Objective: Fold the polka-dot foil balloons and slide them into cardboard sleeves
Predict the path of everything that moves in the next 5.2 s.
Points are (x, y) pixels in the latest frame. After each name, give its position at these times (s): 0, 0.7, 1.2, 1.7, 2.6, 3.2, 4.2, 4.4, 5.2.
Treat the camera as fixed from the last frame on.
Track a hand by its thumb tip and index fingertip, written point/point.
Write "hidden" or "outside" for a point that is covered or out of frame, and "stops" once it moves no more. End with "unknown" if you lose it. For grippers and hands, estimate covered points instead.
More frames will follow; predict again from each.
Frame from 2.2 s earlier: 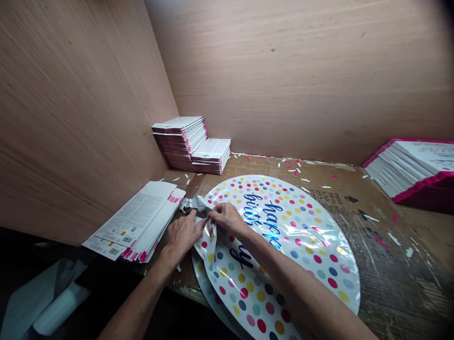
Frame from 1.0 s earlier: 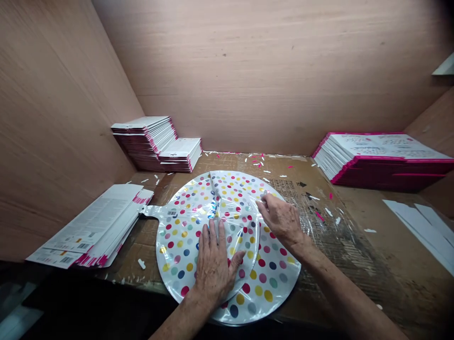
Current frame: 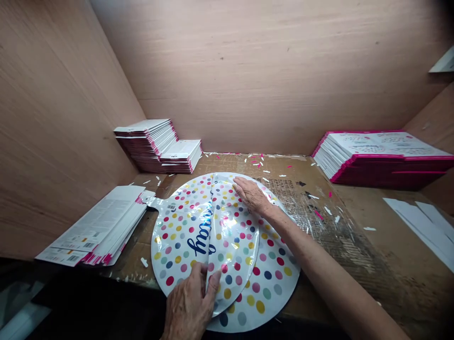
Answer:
polka-dot foil balloon: (236, 236) (235, 247) (231, 245) (226, 221) (239, 214) (245, 217) (246, 204) (242, 203) (270, 207)
left hand: (216, 271)/(209, 282) (231, 295)/(227, 320) (207, 251)/(203, 233) (210, 214)/(222, 222) (211, 234)/(216, 233) unknown
right hand: (234, 187)/(231, 182) (219, 199)/(218, 186) (278, 284)/(264, 268) (258, 214)/(257, 215) (317, 198)/(285, 206) (290, 260)/(276, 236) (268, 204)/(273, 213) (262, 214)/(262, 201) (276, 242)/(270, 225)

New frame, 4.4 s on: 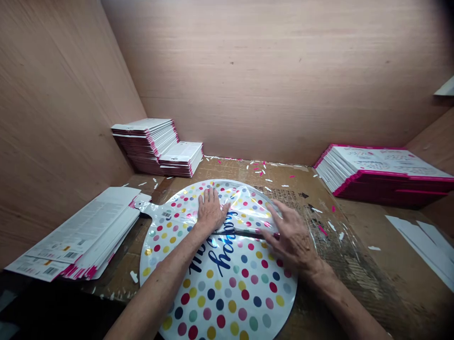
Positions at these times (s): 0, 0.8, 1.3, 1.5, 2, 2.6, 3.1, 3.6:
polka-dot foil balloon: (245, 212) (276, 220) (225, 255) (224, 253) (220, 225) stops
left hand: (230, 202)/(217, 191) (248, 239)/(254, 214) (196, 271)/(216, 252) (205, 283)/(216, 245) (188, 253)/(199, 236) (203, 241)/(210, 224) (197, 229)/(208, 219) (203, 233)/(204, 229)
right hand: (267, 227)/(266, 212) (282, 259)/(275, 239) (252, 270)/(235, 258) (250, 272)/(232, 260) (236, 229)/(241, 239) (226, 220)/(231, 226) (208, 250)/(205, 244) (236, 222)/(239, 231)

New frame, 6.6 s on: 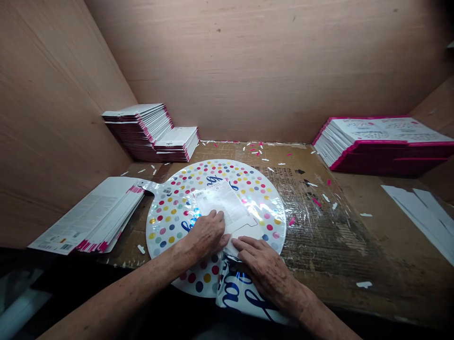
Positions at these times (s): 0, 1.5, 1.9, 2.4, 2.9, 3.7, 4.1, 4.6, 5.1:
polka-dot foil balloon: (241, 288) (237, 231) (230, 249) hidden hidden hidden hidden hidden hidden
white and pink cardboard sleeve: (223, 210) (218, 193) (209, 199) (228, 208) (237, 222) (255, 252) (260, 250) (257, 249) (271, 247)
left hand: (227, 233)/(222, 229) (221, 209)/(214, 207) (173, 216)/(220, 204) (209, 220)/(248, 216) unknown
right hand: (241, 260)/(237, 262) (232, 263)/(243, 220) (241, 272)/(225, 259) (219, 242)/(216, 235) (245, 269)/(230, 252) (261, 273)/(259, 269) (269, 321)/(283, 312) (273, 295)/(267, 285) (276, 295)/(272, 274)

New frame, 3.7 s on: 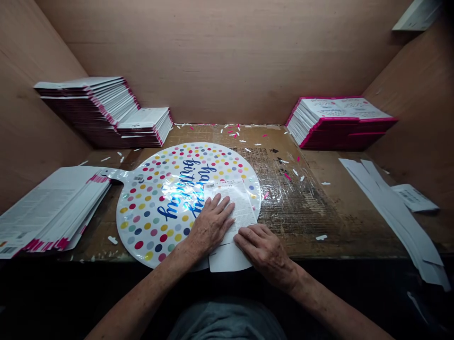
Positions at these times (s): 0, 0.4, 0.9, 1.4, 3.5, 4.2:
polka-dot foil balloon: (186, 200) (186, 200) (186, 200) (186, 200) (204, 199) (203, 203)
white and pink cardboard sleeve: (231, 225) (235, 223) (231, 220) (244, 217) hidden hidden
left hand: (232, 219)/(236, 207) (236, 219)/(239, 206) (229, 277)/(228, 253) (226, 235)/(216, 223) (143, 216)/(142, 231) (132, 184)/(131, 196)
right hand: (237, 243)/(236, 241) (244, 281)/(257, 272) (248, 260)/(243, 252) (251, 260)/(247, 242) (126, 201)/(131, 197) (131, 197)/(147, 196)

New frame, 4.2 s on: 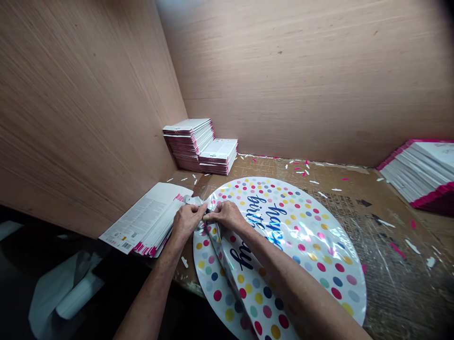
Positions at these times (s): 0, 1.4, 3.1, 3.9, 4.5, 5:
polka-dot foil balloon: (277, 250) (272, 259) (322, 264) (284, 257) (292, 224) (288, 206)
left hand: (207, 206)/(203, 217) outside (307, 270)/(289, 279) (280, 245)/(263, 221) (253, 215)/(265, 219) (271, 215)/(265, 198)
right hand: (205, 218)/(216, 220) (287, 213)/(293, 219) unknown

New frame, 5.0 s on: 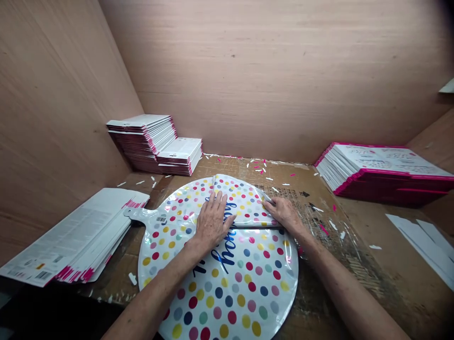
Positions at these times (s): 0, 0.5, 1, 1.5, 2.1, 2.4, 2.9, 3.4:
polka-dot foil balloon: (245, 206) (244, 202) (280, 191) (250, 238) (230, 261) (230, 233) (233, 233) (230, 252)
left hand: (229, 216)/(224, 200) (231, 211)/(221, 198) (230, 192)/(225, 184) (244, 249)/(245, 254) (202, 275)/(218, 257) (214, 240)/(212, 236) (224, 247)/(225, 225) (208, 244)/(232, 241)
right hand: (264, 204)/(270, 208) (265, 213)/(256, 212) (329, 204)/(307, 198) (243, 285)/(239, 257) (254, 279)/(239, 269) (246, 229)/(253, 238) (238, 226)/(249, 228) (238, 276)/(227, 268)

